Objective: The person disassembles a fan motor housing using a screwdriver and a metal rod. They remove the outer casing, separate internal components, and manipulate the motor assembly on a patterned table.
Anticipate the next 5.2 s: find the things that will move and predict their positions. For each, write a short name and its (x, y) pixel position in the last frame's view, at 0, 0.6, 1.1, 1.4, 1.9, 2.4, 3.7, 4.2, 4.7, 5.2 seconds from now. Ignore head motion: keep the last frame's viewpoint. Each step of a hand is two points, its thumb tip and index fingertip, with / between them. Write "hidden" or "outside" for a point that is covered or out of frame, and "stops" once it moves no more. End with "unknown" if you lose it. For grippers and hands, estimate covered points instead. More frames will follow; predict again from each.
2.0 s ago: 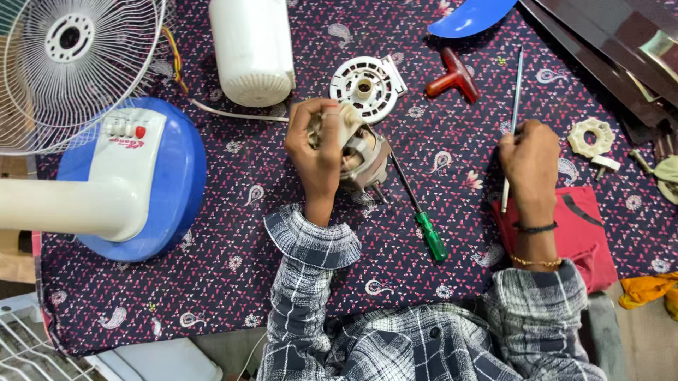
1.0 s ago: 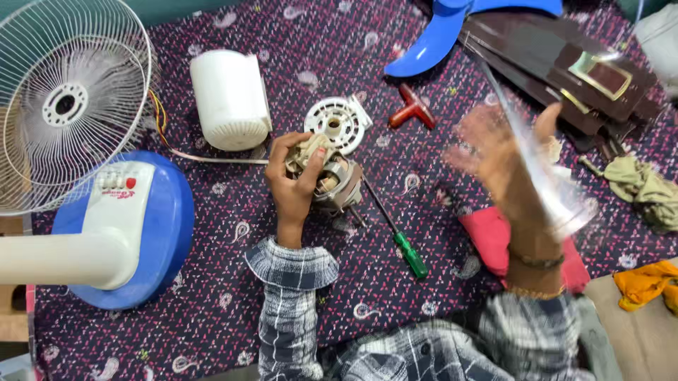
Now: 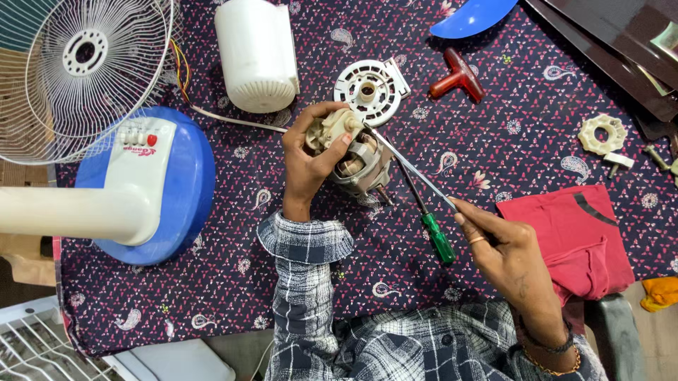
fan motor assembly: (354, 157) (353, 155) (351, 152) (352, 153) (354, 154) (353, 150) (354, 156) (359, 181) (367, 174) (366, 175)
long metal screwdriver rod: (426, 182) (440, 168) (453, 113) (472, 122) (550, 110) (488, 90) (459, 64) (511, 58) (519, 116) (509, 146)
left hand: (346, 138)/(343, 109) (344, 135)/(339, 108) (347, 131)/(339, 104) (348, 130)/(341, 104) (349, 131)/(340, 105) (349, 128)/(341, 103) (356, 129)/(343, 107) (375, 132)/(368, 121) (368, 137)/(372, 135) (371, 140)/(373, 135)
right hand: (462, 221)/(456, 198) (480, 198)/(482, 197) (530, 139)/(529, 124) (509, 131)/(537, 129) (401, 131)/(415, 131) (413, 103)/(424, 104) (393, 117)/(402, 122) (370, 137)/(367, 128) (609, 190)/(645, 144) (633, 162)/(620, 154)

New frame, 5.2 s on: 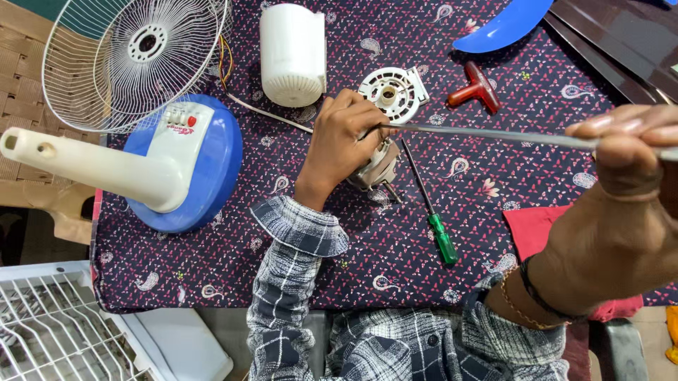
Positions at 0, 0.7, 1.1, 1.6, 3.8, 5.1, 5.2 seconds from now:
fan motor assembly: (376, 162) (373, 161) (375, 158) (371, 165) (357, 167) (378, 157) (377, 158)
long metal screwdriver rod: (509, 135) (500, 145) (502, 145) (496, 150) hidden (501, 178) (501, 178)
left hand: (384, 129)/(387, 125) (391, 133)/(390, 129) (397, 141)/(398, 118) (389, 134)/(385, 125) (371, 136)/(371, 127) (388, 112)/(380, 113) (386, 114)/(377, 115)
right hand: (621, 154)/(613, 149) (648, 190)/(619, 177) (648, 181)/(620, 166) (613, 180)/(595, 169) unknown

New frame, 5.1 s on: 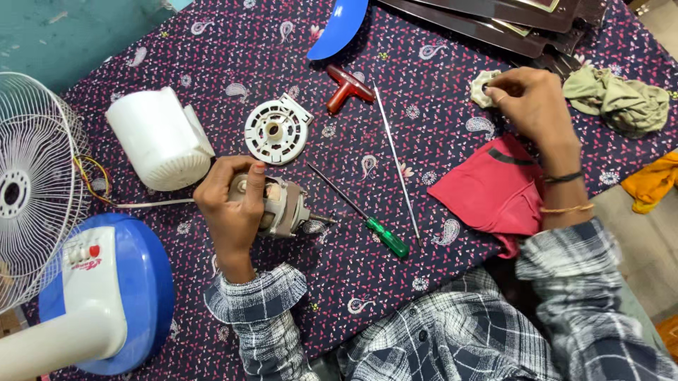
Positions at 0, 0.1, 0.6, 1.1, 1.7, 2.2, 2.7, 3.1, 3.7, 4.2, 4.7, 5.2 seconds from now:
fan motor assembly: (275, 204) (276, 204) (276, 205) (260, 215) (259, 220) (261, 217) (261, 217) (256, 219) (267, 212) stops
long metal screwdriver rod: (396, 164) (396, 164) (396, 164) (389, 165) (323, 217) (304, 223) (300, 223) (293, 232) (300, 225) (300, 237) (296, 255) (283, 227)
left hand: (262, 160)/(257, 163) (262, 163)/(255, 166) (272, 175)/(256, 170) (198, 209)/(237, 181) (206, 199)/(236, 180) (206, 197)/(238, 175) (207, 197)/(239, 175) (209, 202)/(235, 174) (261, 199)/(254, 184) (253, 205)/(235, 180) (248, 197)/(238, 174) (242, 194)/(237, 169)
right hand: (487, 94)/(490, 86) (493, 96)/(495, 89) (479, 142)/(478, 145) (392, 173)/(401, 178) (344, 198)/(349, 187) (323, 203)/(329, 193) (318, 203)/(325, 194) (310, 209)/(319, 202) (369, 215)/(386, 182) (496, 241)/(501, 234) (499, 297)/(509, 267) (469, 270)/(474, 268)

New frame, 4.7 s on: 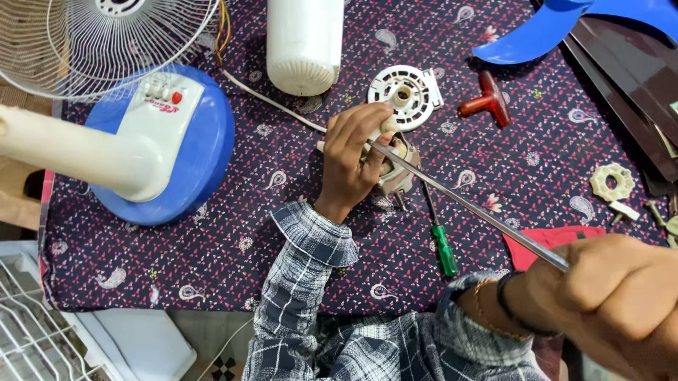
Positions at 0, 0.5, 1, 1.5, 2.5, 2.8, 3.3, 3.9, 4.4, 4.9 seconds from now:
fan motor assembly: (390, 163) (389, 158) (384, 152) (395, 156) (388, 158) (392, 154) (395, 155) (395, 153) (390, 143) (392, 172)
long metal screwdriver rod: (482, 214) (496, 181) (468, 192) (490, 168) (484, 187) (512, 160) (523, 123) (507, 131) (484, 107) (501, 112)
cream plastic gearbox cover: (385, 129) hidden hidden hidden hidden hidden (391, 118) (392, 114) hidden hidden
left hand: (389, 136)/(389, 110) (386, 130)/(393, 104) (391, 134)/(390, 94) (390, 136)/(401, 119) (380, 133)/(399, 117) (384, 131)/(403, 112) (406, 128)/(369, 76) (409, 125)/(371, 71) (411, 117)/(373, 67) (441, 126)/(453, 77)
right hand: (664, 357)/(645, 335) (633, 318)/(606, 318) (664, 291)/(605, 273) outside/(621, 256) (574, 274)/(548, 238) (592, 206)/(584, 174) (599, 140)/(608, 148) (566, 153)/(565, 159) (534, 123)/(542, 114) (541, 94)/(589, 107)

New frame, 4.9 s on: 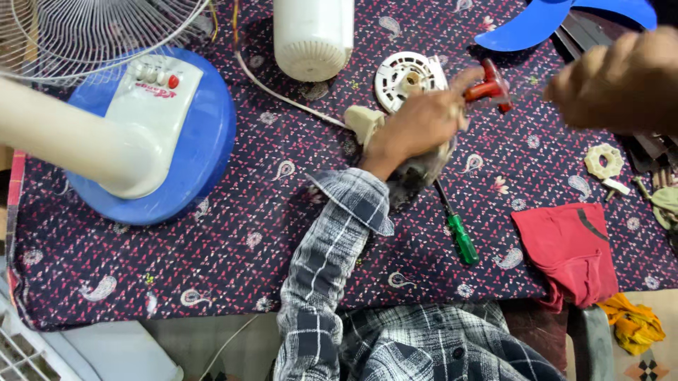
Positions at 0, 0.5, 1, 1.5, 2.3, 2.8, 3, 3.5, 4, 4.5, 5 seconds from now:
fan motor assembly: (415, 157) (434, 151) (432, 153) (426, 145) (426, 145) (426, 145) (426, 145) (416, 158) (415, 148) (407, 143) (402, 151)
long metal screwdriver rod: (524, 93) (520, 155) (500, 179) (505, 185) (532, 196) (535, 192) (518, 193) (504, 187) (492, 204) (512, 191) (515, 182)
red T-handle: (489, 88) (489, 88) (489, 88) (574, 176) (626, 250) (645, 256) (636, 257) (603, 252) (581, 285) (587, 268) (582, 253)
cream plastic gearbox cover: hidden hidden (441, 116) (440, 111) (440, 111) (440, 111) (440, 111) (449, 132) (457, 151) (467, 147) (504, 191)
left hand: (461, 110)/(473, 62) (452, 109)/(446, 99) (444, 120)/(439, 100) (501, 172)/(509, 169) (551, 206)/(562, 202) (569, 220)/(582, 214) (568, 220)/(582, 217) (469, 139)/(435, 96) (451, 168)/(464, 128) (470, 152)/(475, 138) (490, 189)/(505, 185)
right hand: (561, 75)/(609, 84) (528, 170)/(530, 168) (514, 117)/(534, 105) (572, 189)/(578, 178) (615, 252)/(651, 249) (634, 243)/(614, 234) (620, 251)/(595, 232) (597, 252)/(577, 236) (578, 280)/(558, 263) (580, 260)/(562, 244) (580, 244)/(563, 230)

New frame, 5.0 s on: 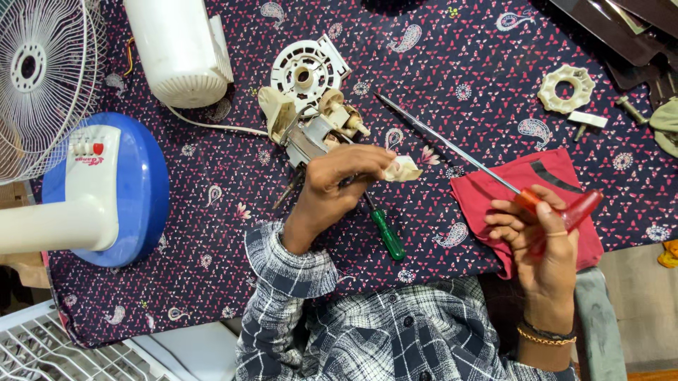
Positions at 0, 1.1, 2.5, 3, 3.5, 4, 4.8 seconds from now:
fan motor assembly: (316, 132) (316, 132) (329, 141) (277, 167) (313, 216) (298, 234) (298, 244)
long metal screwdriver rod: (447, 143) (453, 126) (425, 126) (445, 102) (376, 126) stops
red T-handle: (553, 214) (536, 204) (540, 205) (496, 208) (438, 213) stops
cream plastic gearbox cover: (402, 169) (597, 137) (619, 160) (619, 160) (619, 160) hidden hidden
left hand: (374, 175)/(380, 171) (423, 199)/(429, 187) (350, 162)/(302, 113) (263, 190)/(237, 150) (273, 256)/(284, 199) (290, 284)/(252, 202) (299, 278)/(258, 217)
right hand: (543, 204)/(530, 186) (606, 145)/(624, 126) (475, 172)/(481, 169) (489, 161)/(496, 159) (345, 230)/(339, 175) (287, 252)/(280, 203) (290, 268)/(285, 221)

